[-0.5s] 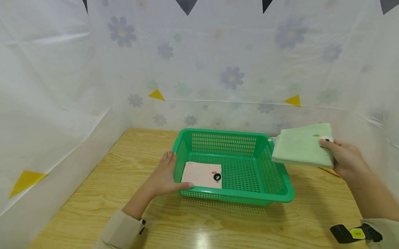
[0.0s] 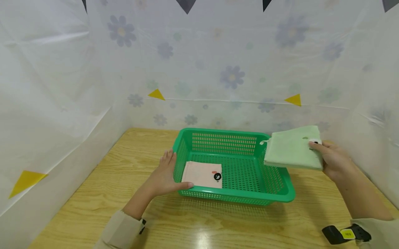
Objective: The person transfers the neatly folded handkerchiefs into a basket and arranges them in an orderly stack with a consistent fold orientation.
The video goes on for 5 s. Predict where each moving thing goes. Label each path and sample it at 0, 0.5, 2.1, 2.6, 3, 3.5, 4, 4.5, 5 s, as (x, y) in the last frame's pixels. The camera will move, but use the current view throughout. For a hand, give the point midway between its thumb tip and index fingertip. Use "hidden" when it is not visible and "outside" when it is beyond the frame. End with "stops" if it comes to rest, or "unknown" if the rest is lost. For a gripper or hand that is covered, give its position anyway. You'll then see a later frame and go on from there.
light green folded handkerchief: hidden (284, 149) (261, 156) (254, 161) (250, 166) (247, 170) (246, 172) (246, 176) (246, 177)

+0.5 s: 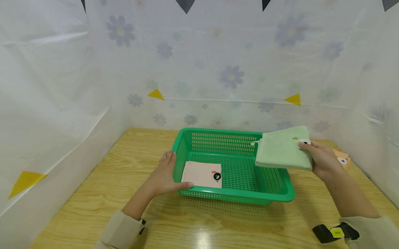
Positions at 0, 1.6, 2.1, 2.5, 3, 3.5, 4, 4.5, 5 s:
light green folded handkerchief: (284, 149) (261, 156) (254, 161) (250, 166) (246, 169) (246, 172) (245, 175) stops
right hand: (303, 141) (276, 145) (264, 152) (260, 155) (256, 159) (255, 166) (260, 175) unknown

